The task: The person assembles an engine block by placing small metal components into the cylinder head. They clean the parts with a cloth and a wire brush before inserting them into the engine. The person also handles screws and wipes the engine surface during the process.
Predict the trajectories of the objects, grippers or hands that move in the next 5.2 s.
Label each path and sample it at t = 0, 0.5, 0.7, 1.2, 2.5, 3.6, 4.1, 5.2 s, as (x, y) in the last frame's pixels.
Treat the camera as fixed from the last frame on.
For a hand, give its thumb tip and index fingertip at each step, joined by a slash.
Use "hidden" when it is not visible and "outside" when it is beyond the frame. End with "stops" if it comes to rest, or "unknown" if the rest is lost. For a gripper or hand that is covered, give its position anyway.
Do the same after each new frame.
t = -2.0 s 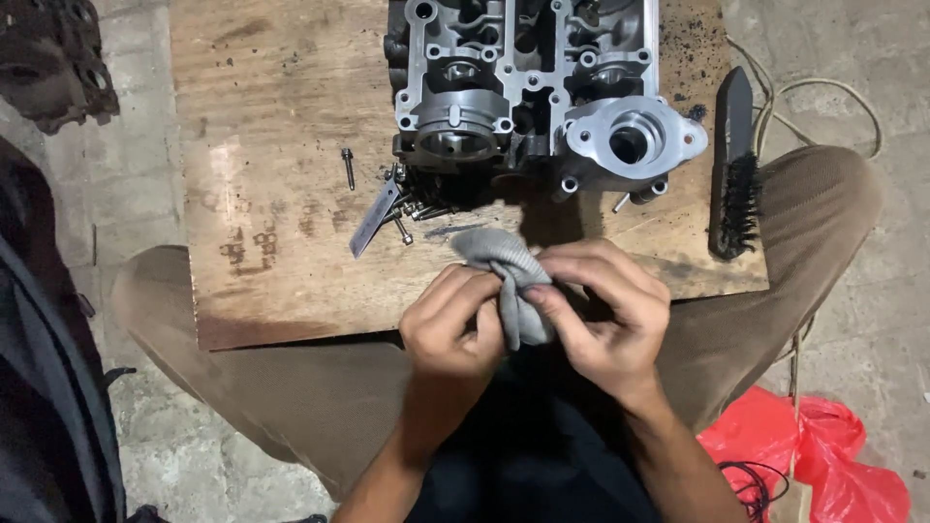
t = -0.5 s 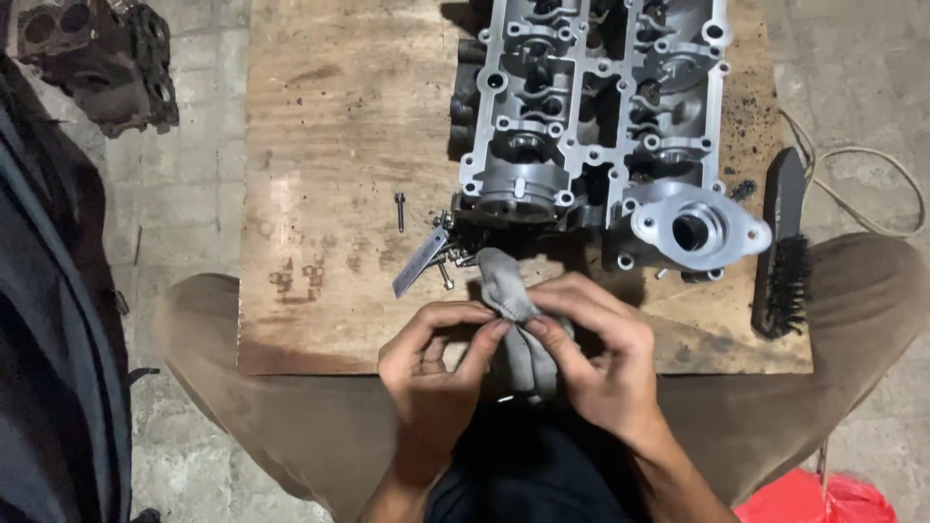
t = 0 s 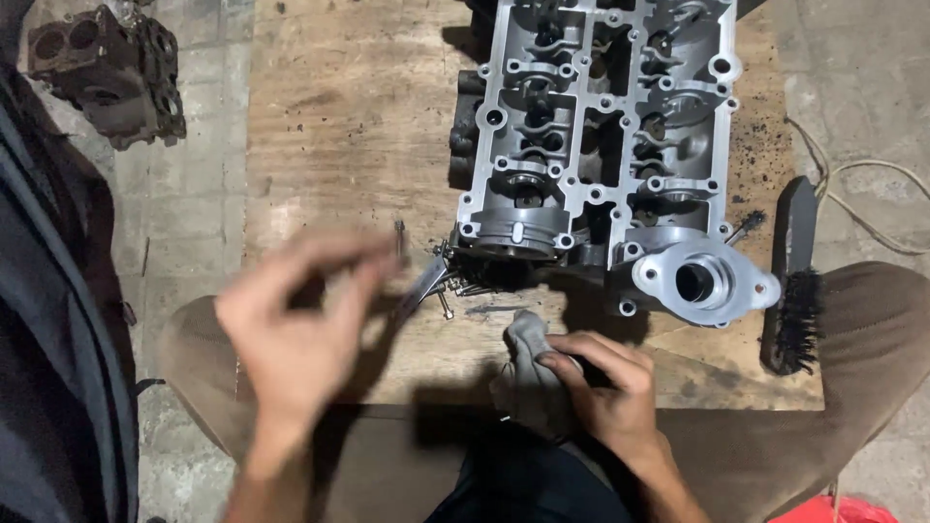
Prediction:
grey cloth: (532, 372) (525, 368) (525, 367) (525, 368) (526, 366) (539, 364) (525, 340) (521, 355)
silver hex bolt: hidden (490, 122) (489, 126) (503, 137) (514, 130) (487, 163) stops
left hand: (399, 254)/(392, 234) (477, 135)/(485, 114) (479, 139)/(487, 119) (484, 151)/(494, 129) (489, 184)/(511, 142) (418, 298)/(436, 289) (472, 351)/(478, 333) (498, 343)/(503, 342)
right hand: (547, 365)/(550, 345) (542, 367)/(539, 339) (544, 368)/(539, 341) (544, 369)/(540, 343) (544, 368)/(539, 342) (568, 344)/(570, 327) (537, 373)/(540, 352) (520, 354)/(541, 328)

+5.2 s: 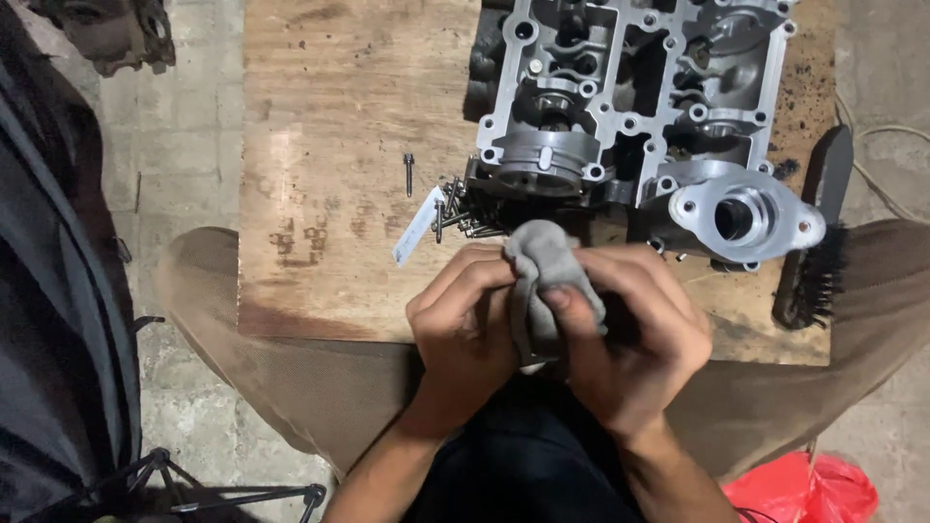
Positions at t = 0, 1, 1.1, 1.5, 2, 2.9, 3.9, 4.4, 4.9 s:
grey cloth: (545, 291) (502, 231) (510, 234) (540, 280) (509, 266) (517, 310) stops
silver hex bolt: hidden hidden hidden (505, 268) (472, 252) (584, 59) (587, 78) (595, 41) (595, 49)
left hand: (521, 278)/(527, 277) (482, 273)/(494, 259) (465, 281)/(496, 265) (514, 292)/(499, 255) (467, 269)/(457, 233) (575, 77)/(581, 42) (589, 80)/(583, 63) (574, 26)/outside (588, 52)/(593, 32)
right hand: (544, 290)/(568, 264) (513, 282)/(517, 242) (531, 274)/(529, 238) (534, 273)/(527, 279) (525, 307)/(525, 278) (541, 335)/(535, 300) stops

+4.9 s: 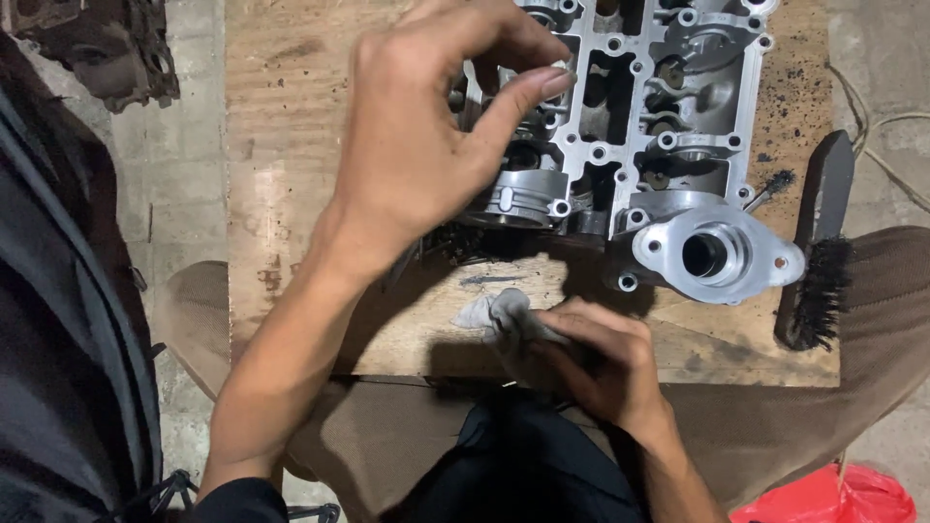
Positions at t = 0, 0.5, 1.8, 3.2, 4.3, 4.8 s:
grey cloth: (506, 328) (507, 327) (506, 328) (560, 328) (551, 329) (491, 306)
silver hex bolt: (559, 71) (563, 83) (554, 114) stops
left hand: (554, 74)/(555, 55) (552, 88)/(551, 77) (454, 65)/(454, 18) (394, 250)/(389, 233) (436, 252)/(430, 238) (469, 297)/(459, 280)
right hand: (536, 354)/(528, 316) (537, 355)/(531, 319) (542, 358)/(533, 321) (612, 339)/(613, 301) (584, 337)/(587, 311) (490, 339)/(492, 317)

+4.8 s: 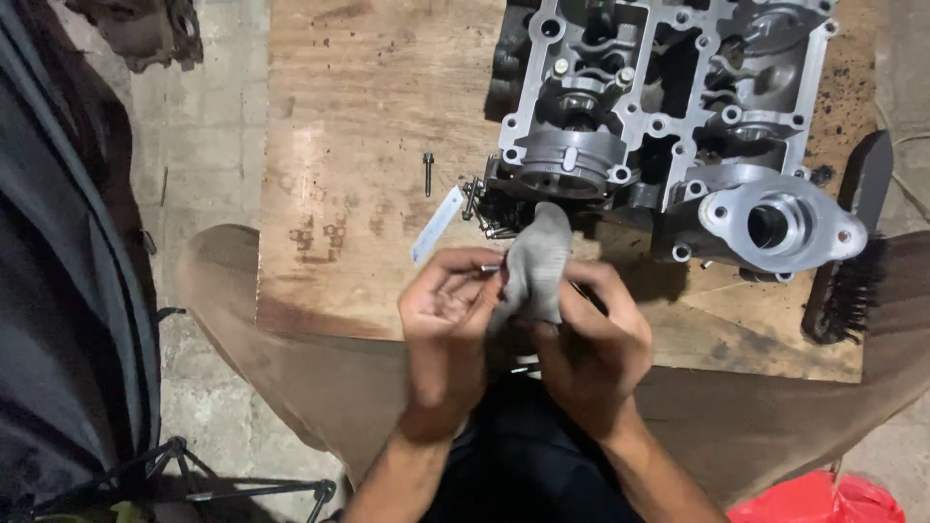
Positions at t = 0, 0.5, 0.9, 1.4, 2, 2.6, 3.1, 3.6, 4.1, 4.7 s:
grey cloth: (533, 276) (531, 290) (522, 316) (533, 296) (555, 302) (562, 293) (567, 302) (542, 297) (536, 304) (537, 305)
left hand: (508, 268)/(498, 251) (512, 301)/(513, 283) (494, 323)/(505, 308) (499, 322)/(515, 294) (520, 333)/(540, 304) (527, 315)/(551, 291) (525, 304)/(533, 319) (522, 323)/(523, 324) (504, 310)/(505, 332) (527, 321)/(521, 334)
right hand: (529, 309)/(534, 287) (539, 300)/(544, 265) (529, 324)/(531, 300) (557, 327)/(555, 282) (554, 321)/(566, 298) (586, 263)/(573, 273) (596, 271)/(574, 274) (547, 277)/(539, 266) (544, 303)/(532, 291) (536, 302)/(534, 289)

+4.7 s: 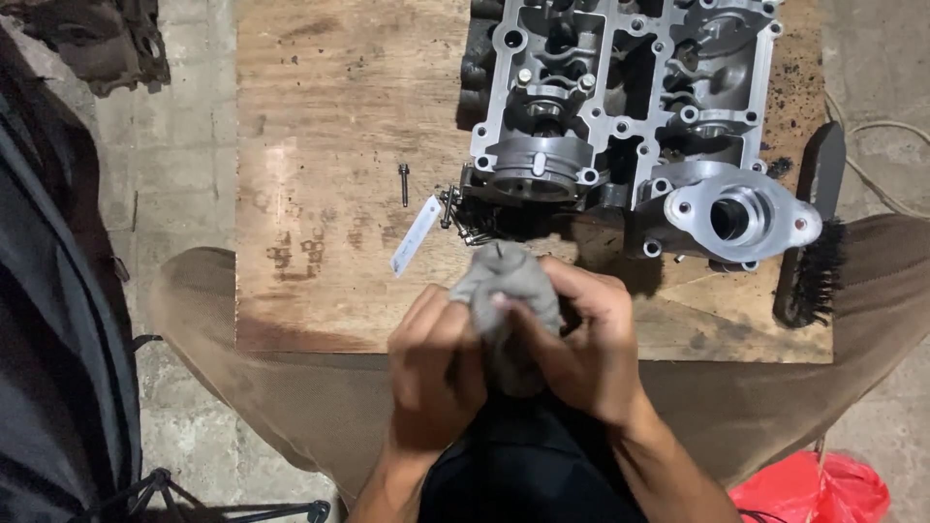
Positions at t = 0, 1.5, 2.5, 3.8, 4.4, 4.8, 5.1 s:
grey cloth: (509, 308) (474, 291) stops
silver hex bolt: hidden (466, 295) (724, 78) (705, 97) (701, 98) (723, 82) (711, 79)
silver hex bolt: hidden (515, 302) (849, 65) (796, 78) (805, 80) (802, 81) (815, 74)
left hand: (491, 323)/(488, 335) (468, 292)/(479, 292) (700, 110)/(726, 61) (677, 116)/(698, 80) (674, 117)/(698, 77) (693, 96)/(707, 70) (686, 99)/(707, 57)
right hand: (502, 304)/(499, 291) (515, 342)/(525, 282) (814, 97)/(852, 61) (766, 146)/(758, 98) (771, 131)/(773, 98) (770, 123)/(785, 93) (771, 122)/(791, 62)

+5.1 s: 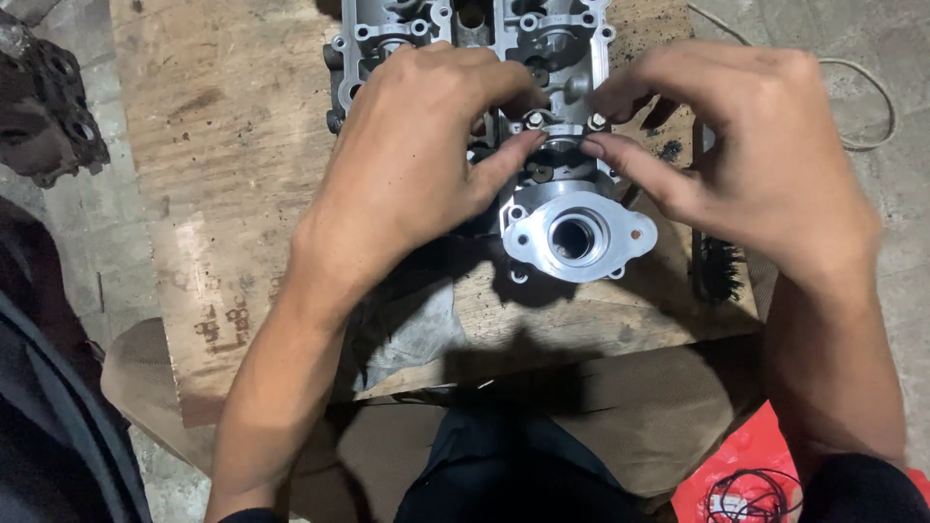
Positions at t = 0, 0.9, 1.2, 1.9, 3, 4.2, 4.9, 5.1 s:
grey cloth: (407, 334) (407, 334) (373, 339) (387, 345) (549, 345) (555, 351) (535, 351) (492, 330)
silver hex bolt: (535, 121) (510, 173) stops
silver hex bolt: (597, 122) (576, 172) stops
silver hex bolt: hidden hidden hidden hidden hidden hidden (381, 294) (365, 317)
left hand: (521, 140)/(524, 101) (328, 360)/(287, 329) (326, 347)/(321, 343) (270, 338)/(275, 337) (352, 294)/(358, 276) (374, 286)/(371, 275) (373, 300)/(368, 290) (359, 329)/(351, 320)
right hand: (611, 146)/(609, 89) (595, 378)/(590, 365) (392, 362)/(381, 312) (412, 334)/(413, 328) (547, 362)/(539, 367) (550, 365)/(556, 373) (535, 380)/(525, 365) (485, 351)/(485, 340)

